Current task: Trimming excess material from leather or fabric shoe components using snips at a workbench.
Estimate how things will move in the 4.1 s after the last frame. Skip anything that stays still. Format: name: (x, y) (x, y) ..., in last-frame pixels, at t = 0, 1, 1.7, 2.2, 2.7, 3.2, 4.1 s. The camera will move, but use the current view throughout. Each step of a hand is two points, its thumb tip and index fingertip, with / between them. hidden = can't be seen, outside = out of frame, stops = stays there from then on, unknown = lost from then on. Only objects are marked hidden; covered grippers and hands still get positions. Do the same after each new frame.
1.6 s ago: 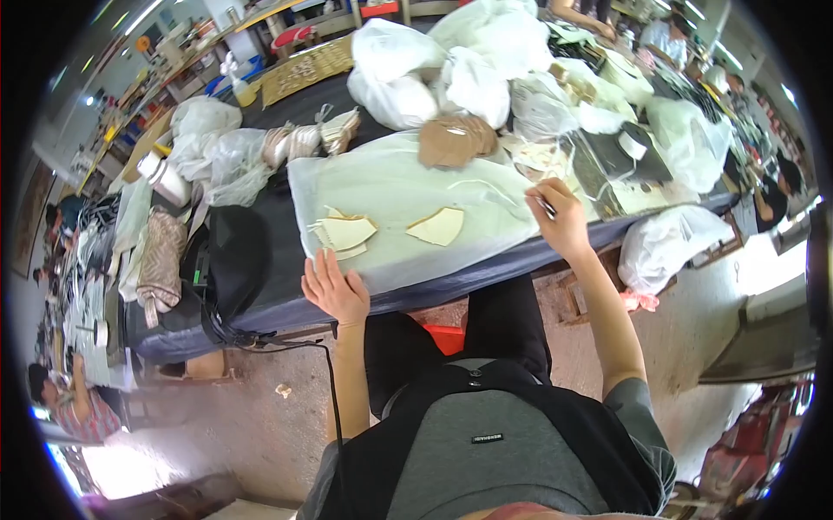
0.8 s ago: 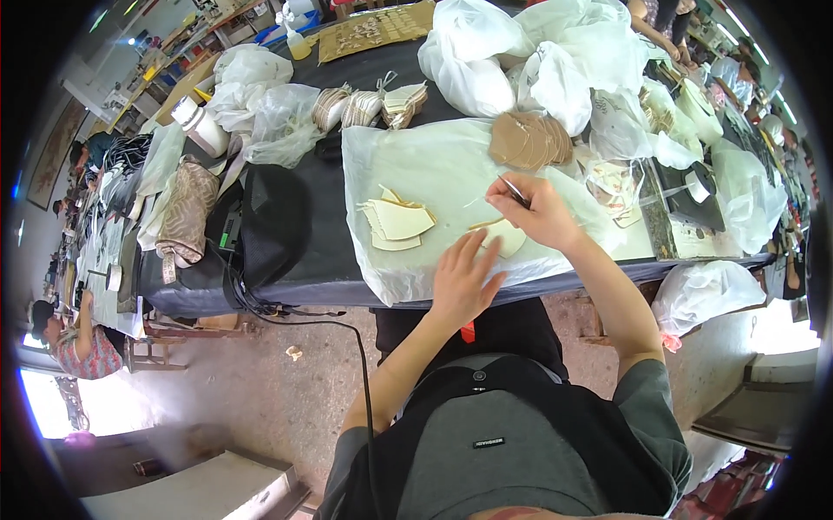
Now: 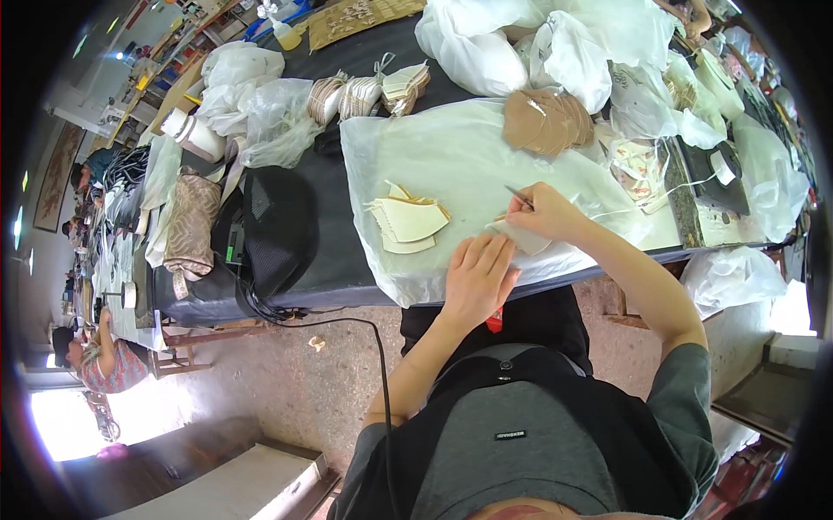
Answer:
metal thread snips: (521, 198) (509, 205) (533, 197) (530, 206) (547, 205) (546, 199) (559, 237)
thin white tape strip: (625, 211) (626, 203) (637, 197) (634, 197) (652, 202) (656, 199) (650, 206)
left hand: (516, 272)/(512, 244) (511, 268)/(501, 241) (511, 263)/(502, 235) (521, 254)/(507, 224) (527, 256)/(521, 226) (530, 253)/(534, 222) (525, 273)/(524, 244)
right hand: (510, 221)/(516, 220) (506, 226)/(513, 228) (529, 219)/(538, 223) (533, 222)/(539, 227) (544, 223)/(553, 229) (546, 216)/(554, 222) (553, 241)/(569, 234)

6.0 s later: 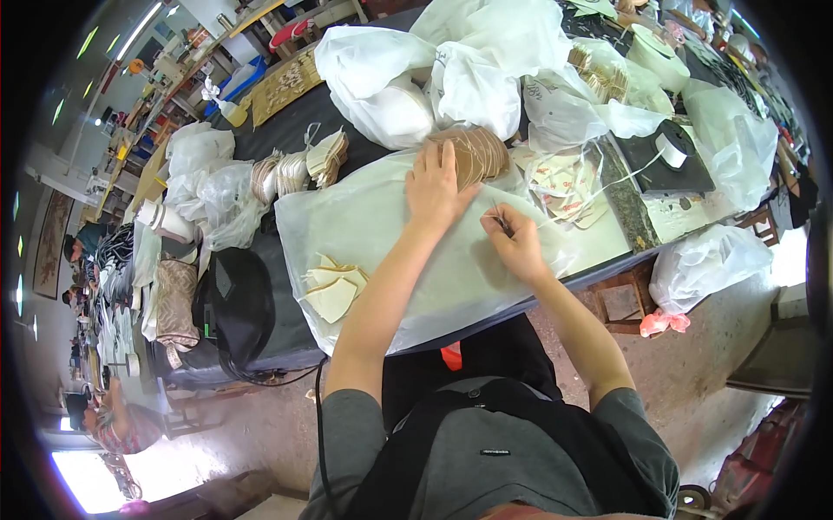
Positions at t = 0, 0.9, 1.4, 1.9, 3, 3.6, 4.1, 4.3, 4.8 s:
metal thread snips: (502, 221) (533, 202) (533, 204) (532, 202) (464, 260) (441, 286) (456, 243) (450, 272) (441, 270)
thin white tape strip: (601, 190) (606, 191) (597, 196) (594, 200) (549, 215) (525, 209) (545, 204) (536, 219) (540, 219)
stack of cream and brown leather pieces: (456, 159) (425, 247) (437, 250) (433, 224) (424, 230) stops
cream leather shoe piece: hidden hidden hidden hidden (456, 287) (463, 305) (469, 289) (469, 298) (459, 302)
left hand: (476, 185)/(452, 143) (419, 223)/(427, 195) (454, 284)/(452, 239) (442, 236)/(428, 211) (447, 261)/(450, 280) (458, 333)/(453, 302) (460, 331)/(459, 302) (461, 330)/(460, 304) (454, 317)/(439, 296)
right hand: (482, 219)/(485, 222) (510, 201)/(509, 206) (511, 203)/(507, 209) (510, 203)/(505, 208) (469, 263)/(466, 253) (443, 275)/(440, 274) (444, 256)/(453, 261) (443, 284)/(453, 287) (443, 281)/(456, 286)

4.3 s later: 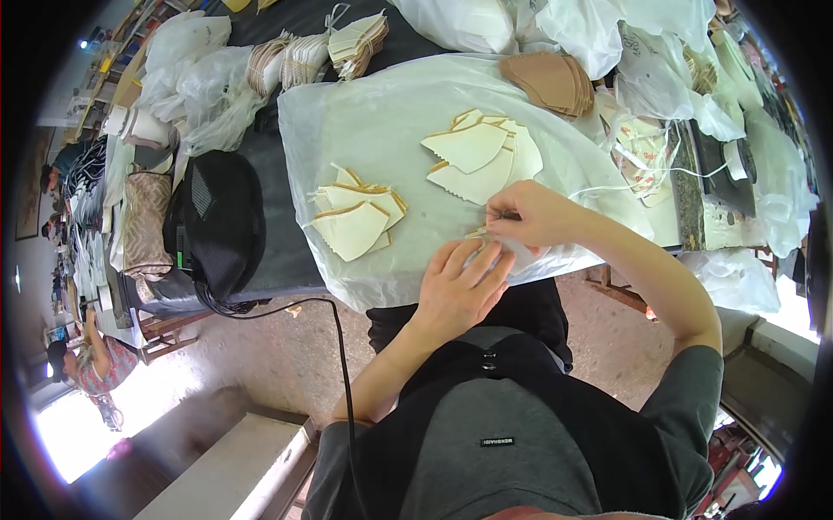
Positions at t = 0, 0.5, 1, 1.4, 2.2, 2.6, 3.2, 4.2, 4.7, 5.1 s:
metal thread snips: (505, 216) (493, 210) (514, 193) (523, 191) (537, 199) (546, 214) (543, 209) (551, 230) (574, 225) (580, 189)
thin white tape strip: (622, 187) (625, 188) (640, 192) (652, 190) (654, 186) (661, 186) (665, 192) (645, 194) (651, 192) (663, 185)
cream leather shoe piece: (518, 250) (510, 254) (519, 244) (520, 241) (527, 239) (522, 244) (525, 242) (515, 242) (520, 243) (481, 184)
left hand: (501, 284)/(510, 256) (500, 270)/(489, 243) (507, 269)/(491, 236) (504, 258)/(494, 225) (524, 259)/(516, 223) (519, 264)/(519, 231) (511, 259)/(530, 226) (512, 265)/(513, 232) (514, 262)/(512, 230) (457, 214)/(463, 190)
right hand: (495, 228)/(505, 234) (496, 225)/(507, 233) (514, 213)/(530, 222) (524, 216)/(538, 218) (536, 221)/(545, 224) (541, 223)/(545, 224) (541, 219)/(548, 214) (546, 235)/(565, 234) (554, 222)/(570, 213) (582, 193)/(581, 183)

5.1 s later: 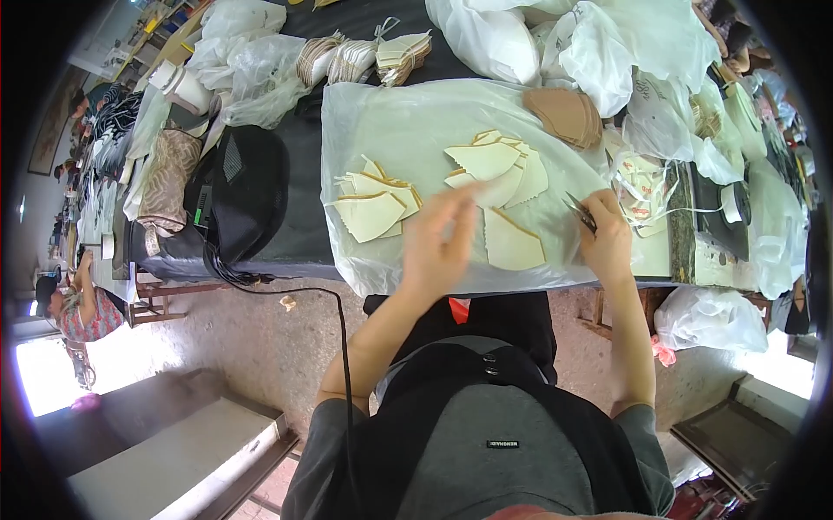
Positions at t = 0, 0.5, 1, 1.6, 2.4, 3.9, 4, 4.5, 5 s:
metal thread snips: (582, 213) (559, 212) (523, 222) (520, 217) (535, 226) (557, 225) (557, 223) (591, 240) (560, 255)
thin white tape strip: (657, 214) (659, 231) (639, 236) (644, 235) (655, 235) (661, 235) (663, 236) (654, 233) (655, 236)
cream leather shoe piece: (495, 190) (384, 204) stops
cream leather shoe piece: (512, 243) (512, 243) (527, 265) (526, 261) (524, 262) (540, 264) (542, 264) (530, 263) (520, 264)
left hand: (470, 212)/(479, 193) (473, 279)/(477, 234) (508, 291)/(513, 262) (502, 276)/(499, 250) (508, 272)/(510, 241) (520, 276)/(544, 243) (520, 277)/(545, 244) (521, 286)/(532, 251) (515, 286)/(531, 257)
right hand: (583, 217)/(583, 207) (539, 226)/(537, 222) (511, 232)/(516, 235) (517, 233)/(523, 237) (538, 244)/(545, 251) (559, 244)/(564, 249) (559, 242)/(564, 247) (583, 246)/(595, 240) (556, 258)/(571, 260)

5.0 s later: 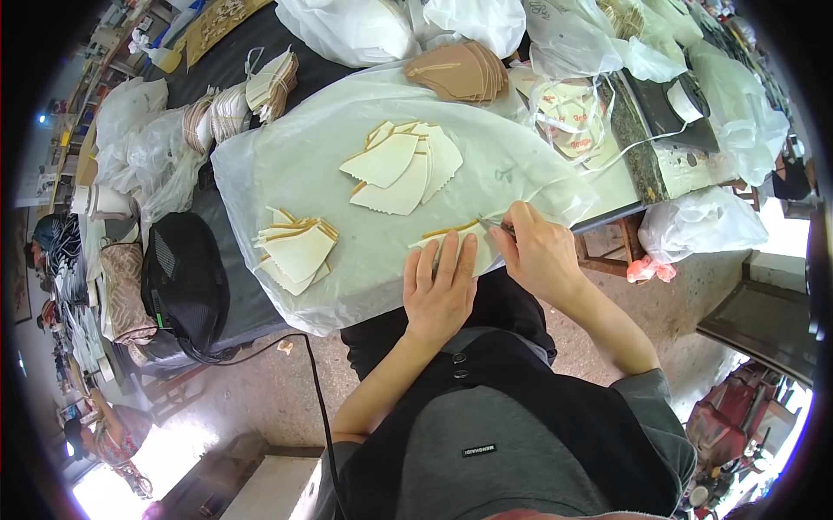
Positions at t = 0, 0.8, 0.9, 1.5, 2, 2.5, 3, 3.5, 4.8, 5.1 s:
metal thread snips: (500, 226) (511, 182) (498, 200) (481, 176) (434, 202) (431, 203) (460, 190) (463, 198) (478, 193) (479, 192)
thin white tape strip: (599, 169) (600, 160) (596, 149) (615, 179) (591, 170) (593, 170) (603, 168) (608, 167) (612, 159) (612, 158)
cream leather shoe piece: (465, 247) (294, 242) (290, 253) stops
cream leather shoe piece: (381, 160) (381, 160) (381, 160) (457, 230) (459, 249) (457, 246) (461, 241) (460, 242) (467, 237) (468, 235)
left hand: (467, 273)/(470, 239) (302, 260)/(290, 234) (368, 196)/(354, 174) (473, 268)/(473, 246) (447, 276)/(439, 250) (438, 267)/(426, 242) (442, 261)/(425, 232) (456, 258)/(437, 228) (462, 255)/(461, 223) (464, 260)/(469, 219)
right hand: (497, 230)/(514, 226) (526, 185)/(524, 174) (506, 193)/(505, 186) (460, 198)/(463, 205) (434, 230)/(444, 228) (433, 226)/(446, 226) (464, 215)/(474, 215) (468, 217)/(476, 219) (478, 215)/(487, 214) (482, 209)/(491, 208)

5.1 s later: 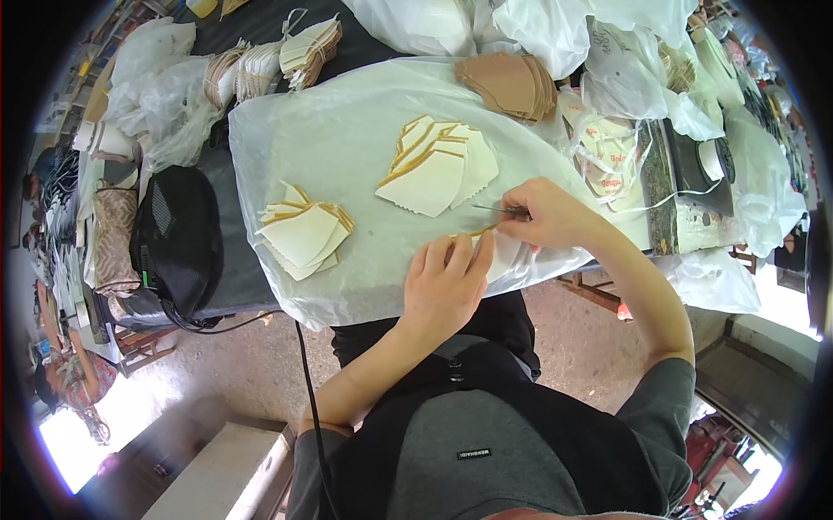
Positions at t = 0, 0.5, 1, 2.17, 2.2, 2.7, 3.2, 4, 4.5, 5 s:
metal thread snips: (505, 211) (503, 204) (523, 243) (525, 229) (510, 240) (534, 250) (527, 173) (512, 130) (448, 205) (439, 211)
thin white tape strip: (642, 209) (643, 204) (618, 209) (652, 199) (654, 210) (648, 259) (645, 247) (642, 248) (633, 240) (627, 239)
cream leather shoe piece: (487, 252) (488, 251) (477, 253) (314, 229) (314, 228) (302, 236) stops
cream leather shoe piece: hidden hidden hidden hidden hidden (429, 175) (432, 257) (464, 247) (447, 258) (449, 261)
left hand: (476, 275)/(491, 237) (473, 272)/(489, 237) (469, 276)/(476, 247) (332, 260)/(310, 238) (339, 258)/(313, 234) (405, 188)/(408, 160) (409, 274)/(416, 252) (440, 281)/(461, 252) (451, 285)/(451, 260) (428, 265)/(423, 240)
right hand: (505, 229)/(514, 229) (502, 216)/(514, 207) (519, 247)/(539, 242) (541, 229)/(536, 223) (531, 237)/(525, 235) (509, 267)/(504, 269) (500, 186)/(502, 193) (489, 139)/(482, 142) (437, 224)/(444, 227) (438, 226)/(447, 233)

